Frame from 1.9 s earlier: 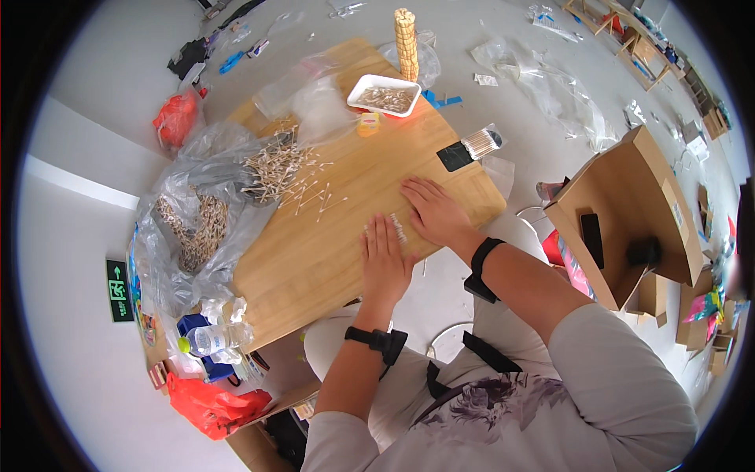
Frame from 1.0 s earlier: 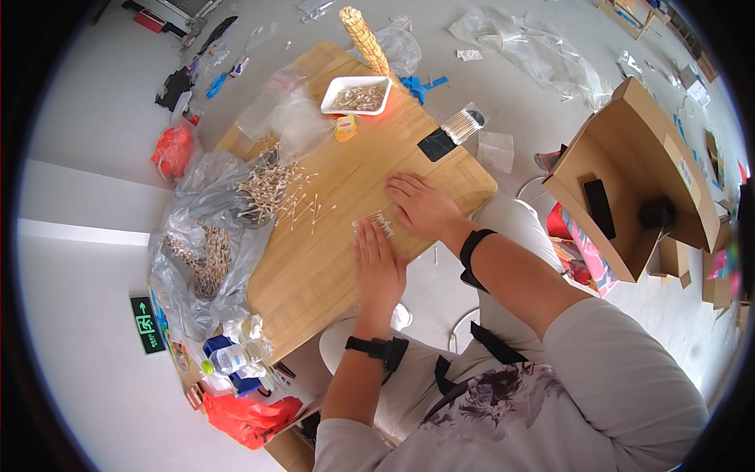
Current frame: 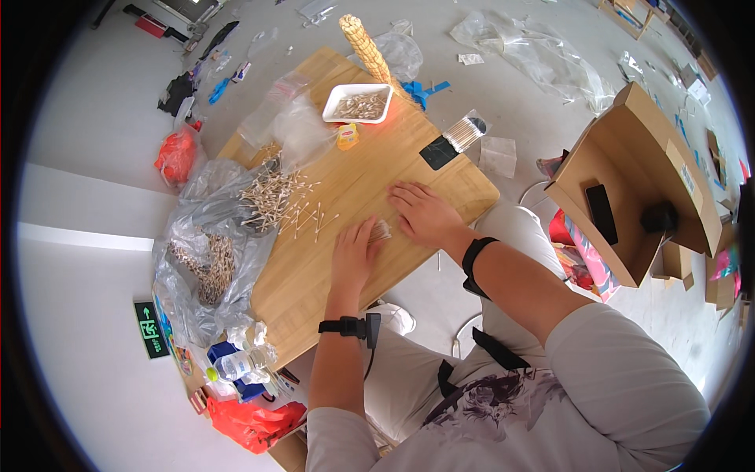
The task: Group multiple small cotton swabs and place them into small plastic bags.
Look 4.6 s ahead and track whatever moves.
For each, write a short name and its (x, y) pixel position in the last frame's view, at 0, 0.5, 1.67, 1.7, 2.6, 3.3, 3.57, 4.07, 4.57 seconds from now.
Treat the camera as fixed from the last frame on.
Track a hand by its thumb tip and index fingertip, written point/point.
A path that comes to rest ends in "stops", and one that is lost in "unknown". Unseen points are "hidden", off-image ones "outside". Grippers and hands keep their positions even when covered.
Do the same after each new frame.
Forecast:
left hand: (379, 243)/(374, 216) (406, 246)/(372, 221) (398, 231)/(366, 206) (397, 230)/(365, 206) (394, 238)/(365, 215) (362, 221)/(356, 206) (363, 220)/(357, 205) (368, 225)/(360, 215) (371, 224)/(362, 207)
right hand: (401, 218)/(392, 199) (402, 217)/(393, 199) (404, 216)/(392, 198) (404, 216)/(392, 198) (406, 219)/(393, 199) (413, 218)/(398, 199) (417, 218)/(399, 197) stops

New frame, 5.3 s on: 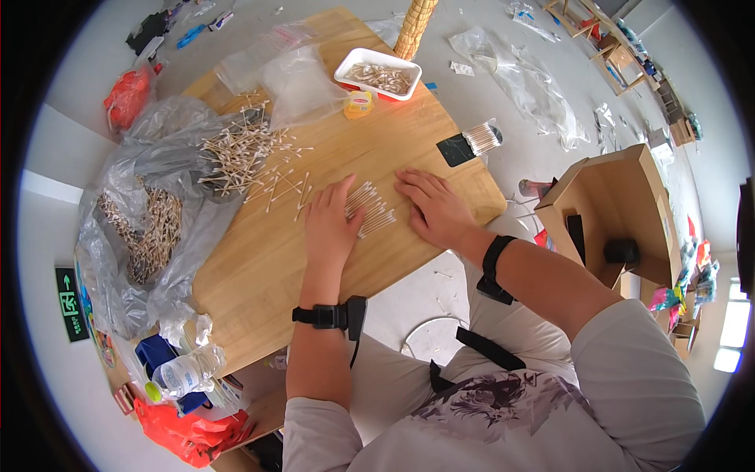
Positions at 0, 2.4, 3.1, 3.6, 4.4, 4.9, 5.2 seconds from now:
few cotton swabs: hidden (377, 224) (336, 240) (295, 223) stops
left hand: (358, 210)/(352, 177) (362, 217)/(352, 173) (329, 245)/(324, 243) (372, 217)/(355, 190) (333, 204)/(341, 176) (330, 199)/(344, 169) (304, 211)/(327, 174)

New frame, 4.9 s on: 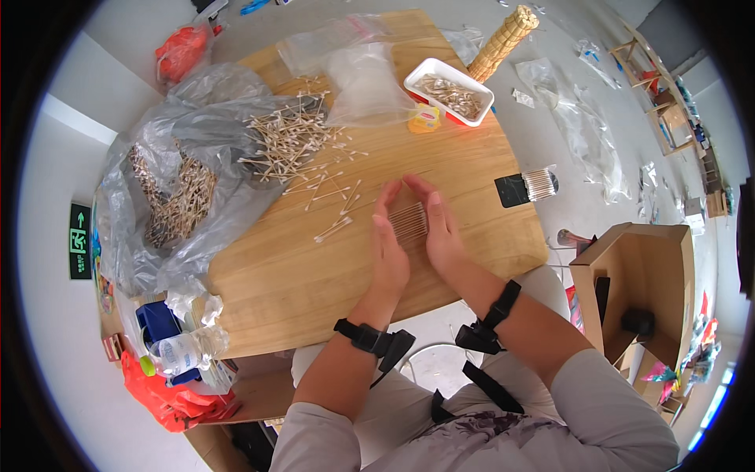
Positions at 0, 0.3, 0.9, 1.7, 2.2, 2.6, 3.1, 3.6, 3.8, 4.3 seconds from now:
row of cotton swabs: (408, 222) (405, 227) (407, 221) (414, 220) (410, 218) (407, 217) (403, 215) (438, 201) (447, 196) (463, 193)
left hand: (377, 216)/(395, 183) (347, 219)/(377, 184) (364, 223)/(382, 186) (443, 239)/(415, 194) (442, 241)/(415, 198) unknown
right hand: (434, 193)/(412, 179) (412, 237)/(405, 192) (430, 203)/(421, 175) (456, 237)/(448, 203) (434, 258)/(425, 220) (428, 259)/(420, 218) (620, 466)/(583, 469) unknown

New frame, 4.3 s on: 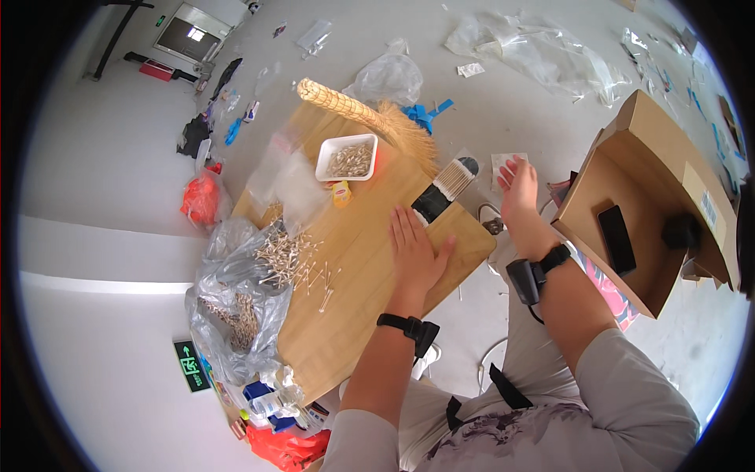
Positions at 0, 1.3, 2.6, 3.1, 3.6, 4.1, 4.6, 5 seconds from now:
row of cotton swabs: (413, 221) (430, 204) (443, 187) (443, 188) (451, 179) stops
small bunch of cotton swabs: (317, 278) (317, 278) (317, 278) (317, 278) (317, 278) (325, 275) (330, 275) (336, 273)
left hand: (452, 238)/(406, 209) (392, 205)/(400, 185) (415, 207)/(423, 177) (402, 196)/(412, 172) (356, 276)/(329, 263) (344, 293)/(315, 279) (351, 284)/(319, 270) (354, 288)/(331, 275)
right hand: (520, 156)/(513, 156) (458, 159)/(449, 159) (459, 161)/(444, 156) (457, 159)/(441, 155) (420, 211)/(412, 212) (414, 224)/(413, 225) (419, 219)/(420, 218) (421, 216)/(422, 215)

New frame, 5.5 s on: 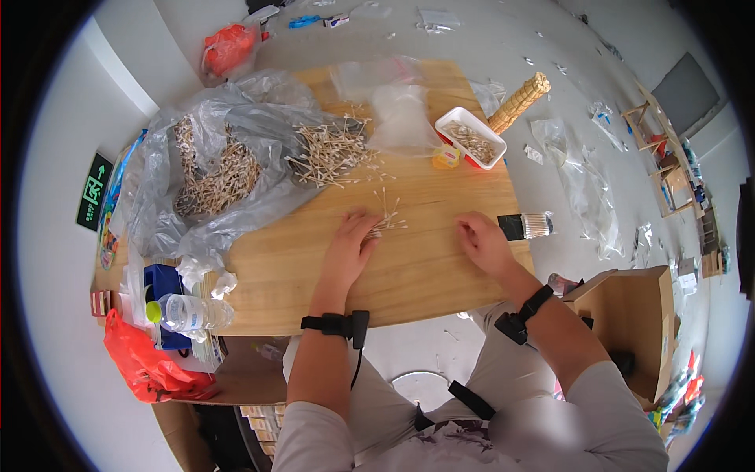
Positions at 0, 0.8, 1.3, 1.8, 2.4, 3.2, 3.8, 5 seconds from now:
small bunch of cotton swabs: (385, 224) (400, 236) (408, 235) (417, 237) (434, 242) (425, 246) (423, 249) (418, 253)
left hand: (373, 240)/(376, 218) (397, 244)/(393, 217) (401, 244)/(398, 233) (413, 243)/(407, 231) (426, 255)/(429, 232) (417, 240)/(417, 218) (424, 271)/(421, 234) (417, 270)/(412, 233)
right hand: (466, 231)/(457, 218) (422, 212)/(413, 208) (443, 222)/(443, 217) (436, 248)/(433, 244) (461, 217)/(440, 211) (451, 228)/(444, 212) (451, 245)/(449, 225) (440, 244)/(441, 226)

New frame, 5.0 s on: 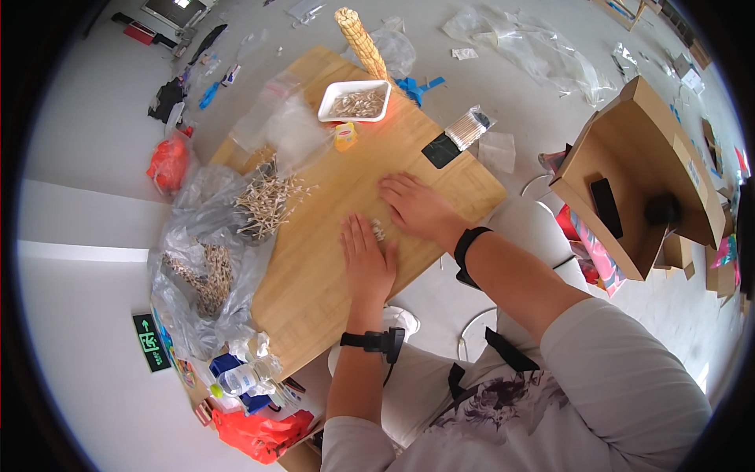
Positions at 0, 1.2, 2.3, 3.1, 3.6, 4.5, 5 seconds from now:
small bunch of cotton swabs: (374, 231) (365, 217) hidden (366, 224) (368, 226) (372, 224) (374, 223)
right hand: (393, 209)/(383, 193) (391, 208)/(382, 194) (392, 208)/(383, 194) (397, 209)/(384, 196) (402, 208)/(388, 195) (408, 204)/(392, 191) (408, 204)/(392, 191)

